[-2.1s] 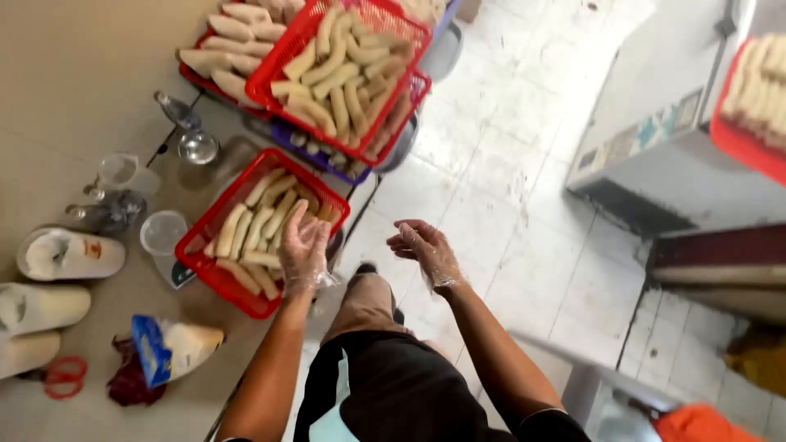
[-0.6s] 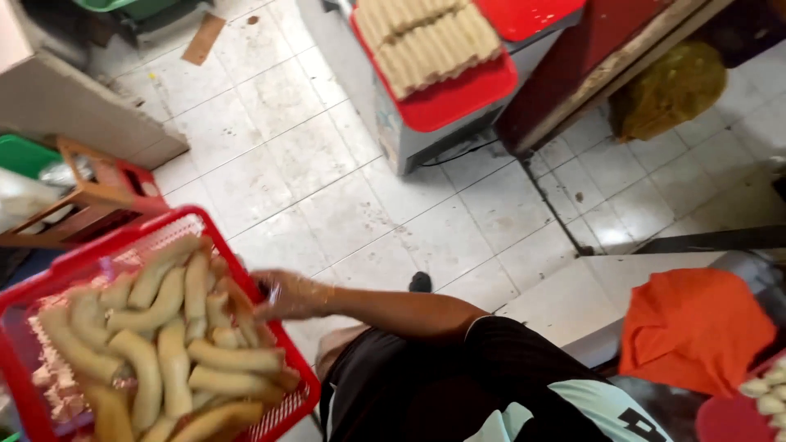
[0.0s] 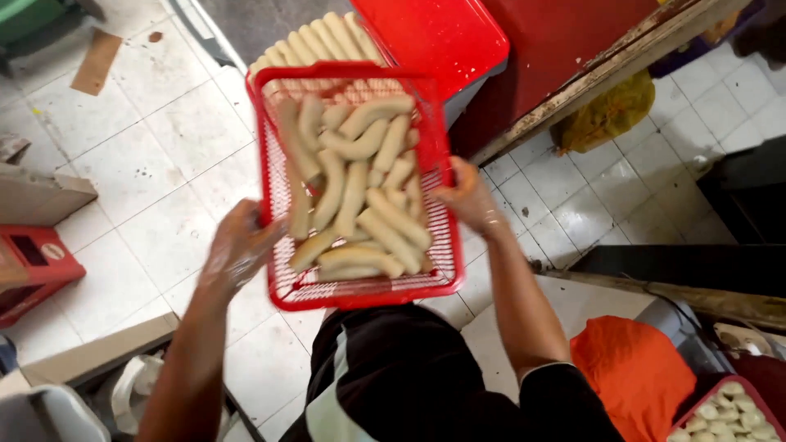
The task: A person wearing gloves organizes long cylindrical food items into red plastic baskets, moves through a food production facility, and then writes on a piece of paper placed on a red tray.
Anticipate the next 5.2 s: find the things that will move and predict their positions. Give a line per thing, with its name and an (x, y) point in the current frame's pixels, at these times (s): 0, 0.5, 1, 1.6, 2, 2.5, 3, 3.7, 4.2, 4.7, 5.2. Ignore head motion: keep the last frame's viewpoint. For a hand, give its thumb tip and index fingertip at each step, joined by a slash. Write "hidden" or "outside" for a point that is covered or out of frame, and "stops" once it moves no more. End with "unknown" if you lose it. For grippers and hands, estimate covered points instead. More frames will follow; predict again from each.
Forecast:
red plastic basket of dough rolls: (356, 187) (473, 64) (449, 23) stops
pale dough roll: (398, 219) (398, 219) (482, 17) outside (406, 8) (361, 38) (363, 46) stops
pale dough roll: (352, 199) (352, 199) (352, 199) (352, 199) (352, 199) (352, 199) (352, 199) (437, 1) (371, 100) (317, 146) hidden
pair of pale dough rolls: hidden hidden hidden hidden hidden hidden (471, 30) (462, 11) (413, 67) (328, 123) (333, 127)
left hand: (296, 223)/(273, 229) (417, 88)/(400, 93) (431, 75)/(414, 74) (428, 71)/(409, 68) (381, 59)/(368, 43) (371, 71)/(357, 48) (448, 36)/(440, 25) (451, 8)/(433, 15) (381, 73)/(361, 73) (326, 132)/(307, 134) (318, 118)/(295, 108)
right hand: (417, 204)/(423, 175) (531, 62)/(540, 60) (481, 37)/(485, 31) outside/(472, 1) (398, 23)/(396, 5) (363, 40)/(362, 32) (472, 47)/(481, 44) outside/(441, 10) (399, 64)/(396, 66) (317, 127)/(328, 120) (330, 124)/(338, 110)

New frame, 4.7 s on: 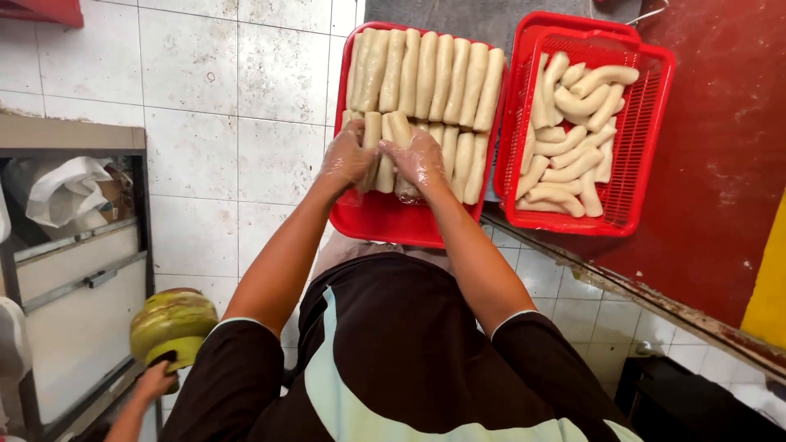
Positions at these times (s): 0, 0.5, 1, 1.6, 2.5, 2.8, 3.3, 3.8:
pale dough roll: hidden hidden hidden hidden hidden (536, 172) (566, 178) (446, 160)
left hand: (388, 146)/(371, 126) (387, 144)/(376, 113) (393, 151)/(395, 121) (423, 171)/(422, 131) (439, 182)/(435, 134) (438, 183)/(434, 135) (436, 183)/(432, 136) (434, 191)/(430, 128)
right hand: (382, 143)/(398, 138) (396, 150)/(415, 136) (417, 147)/(429, 128) (527, 142)/(525, 152) (522, 161)/(536, 161) (520, 179)/(547, 176) (557, 172)/(553, 167) (445, 158)/(456, 143)

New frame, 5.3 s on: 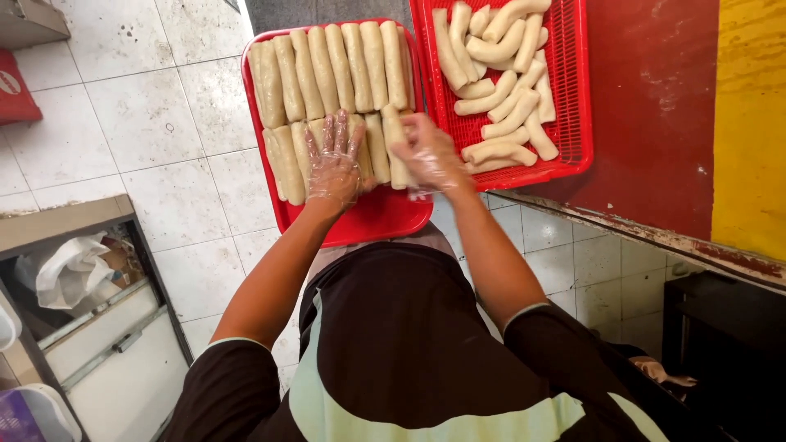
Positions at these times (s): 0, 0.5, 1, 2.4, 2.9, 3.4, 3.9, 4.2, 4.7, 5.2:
pale dough roll: (504, 152) (504, 152) (492, 150) (495, 165) (459, 142) (408, 147) stops
pale dough roll: hidden hidden hidden hidden (496, 151) (496, 151) (496, 151) (498, 143) (506, 139) (419, 132)
left hand: (375, 184)/(362, 126) (397, 192)/(392, 131) (401, 186)/(382, 133) (406, 186)/(403, 149) (405, 187)/(399, 150) (402, 198)/(391, 152) (404, 194)/(391, 160) (406, 190)/(396, 168) (363, 168)/(353, 157) (337, 173)/(328, 160)
right hand: (391, 148)/(403, 123) (424, 143)/(420, 130) (481, 164)/(490, 157) (489, 177)/(495, 174) (454, 154)/(457, 144) (404, 156)/(406, 120) (476, 140)/(481, 114) (501, 164)/(502, 139) (491, 159)/(492, 144) (435, 147)/(462, 139)

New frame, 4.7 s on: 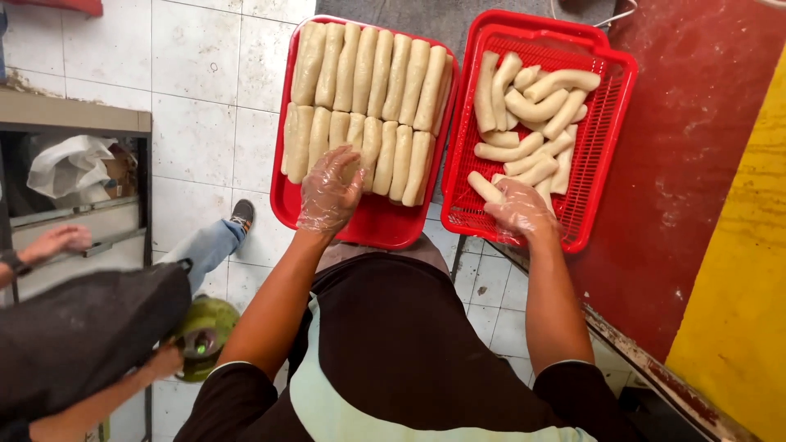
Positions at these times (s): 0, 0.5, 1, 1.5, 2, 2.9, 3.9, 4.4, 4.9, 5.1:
pale dough roll: (494, 194) (416, 158) (422, 155) (409, 148) (415, 151) (455, 160) hidden hidden hidden hidden
long pale dough roll: (485, 92) (485, 92) (485, 92) (485, 92) (485, 92) (485, 92) (480, 89) (442, 108) (315, 81) (310, 61)
long pale dough roll: (501, 87) (501, 87) (501, 87) (501, 87) (501, 87) (501, 87) (501, 84) (462, 108) (325, 67) (334, 60)
left hand: (363, 171)/(357, 157) (337, 166)/(334, 151) (295, 129)/(300, 102) (312, 123)/(318, 98) (337, 128)/(345, 99) (392, 139)/(402, 108) (414, 181)/(418, 160) (404, 135)/(402, 113) (314, 80)/(316, 57) (307, 70)/(306, 39)
right hand: (486, 207)/(494, 193) (438, 176)/(467, 178) (455, 165)/(479, 174) (447, 161)/(468, 173) (446, 163)/(468, 174) (445, 164)/(466, 172) (473, 110)/(497, 89) (425, 134)/(441, 112) (324, 80)/(338, 81) (330, 77)/(351, 72)

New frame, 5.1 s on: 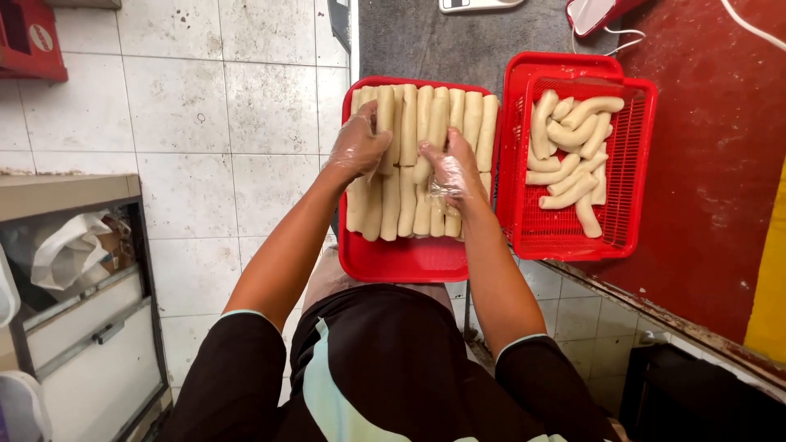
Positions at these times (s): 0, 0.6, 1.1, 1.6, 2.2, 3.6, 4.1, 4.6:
long pale dough roll: (386, 128) (387, 119) (417, 124) (423, 132) stops
long pale dough roll: (436, 133) (403, 125) (420, 126) stops
curved pale dough roll: (540, 123) (540, 123) (542, 118) (558, 123) (413, 118) hidden hidden hidden
curved pale dough roll: (555, 174) (555, 174) (555, 174) (555, 174) (555, 174) (447, 127) hidden hidden
left hand: (389, 138)/(376, 107) (391, 129)/(377, 99) (407, 151)/(379, 122) (414, 147)/(402, 114) (417, 147)/(416, 114) (440, 150)/(434, 104) (439, 143)/(436, 107) (441, 139)/(441, 110)
right hand: (418, 143)/(429, 134) (408, 128)/(413, 109) (530, 120)/(548, 119) (551, 128)/(555, 106) (413, 123)/(421, 107) (439, 119)/(442, 111) (548, 122)/(538, 119) (544, 135)/(543, 119)

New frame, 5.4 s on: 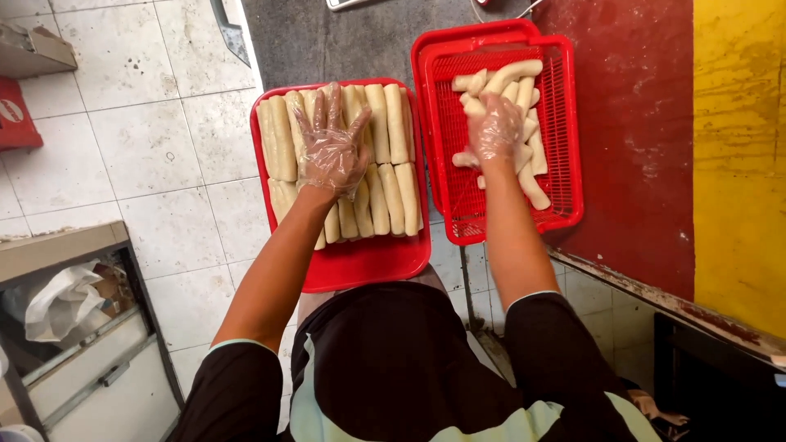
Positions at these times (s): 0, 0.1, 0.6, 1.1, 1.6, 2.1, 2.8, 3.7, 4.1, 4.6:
curved pale dough roll: (491, 110) (492, 111) (468, 111) (374, 122) (384, 120) hidden hidden hidden (375, 128) (375, 128)
curved pale dough roll: (479, 157) (479, 157) (479, 157) (479, 157) (479, 157) (483, 156) (400, 125) (391, 123) stops
left hand: (365, 143)/(372, 105) (366, 144)/(370, 106) (369, 150)/(365, 106) (367, 152)/(362, 111) (381, 151)/(375, 102) (384, 151)/(383, 100) (383, 153)/(381, 105) (409, 158)/(405, 126) (423, 207)/(416, 176) (436, 226)/(433, 213)
right hand: (485, 101)/(493, 85) (490, 106)/(500, 98) (473, 80)/(476, 72) (368, 122)/(376, 87) (379, 116)/(378, 110) (474, 150)/(499, 153) (401, 116)/(409, 98) (496, 164)/(528, 149) (510, 165)/(528, 146) (504, 194)/(514, 187)

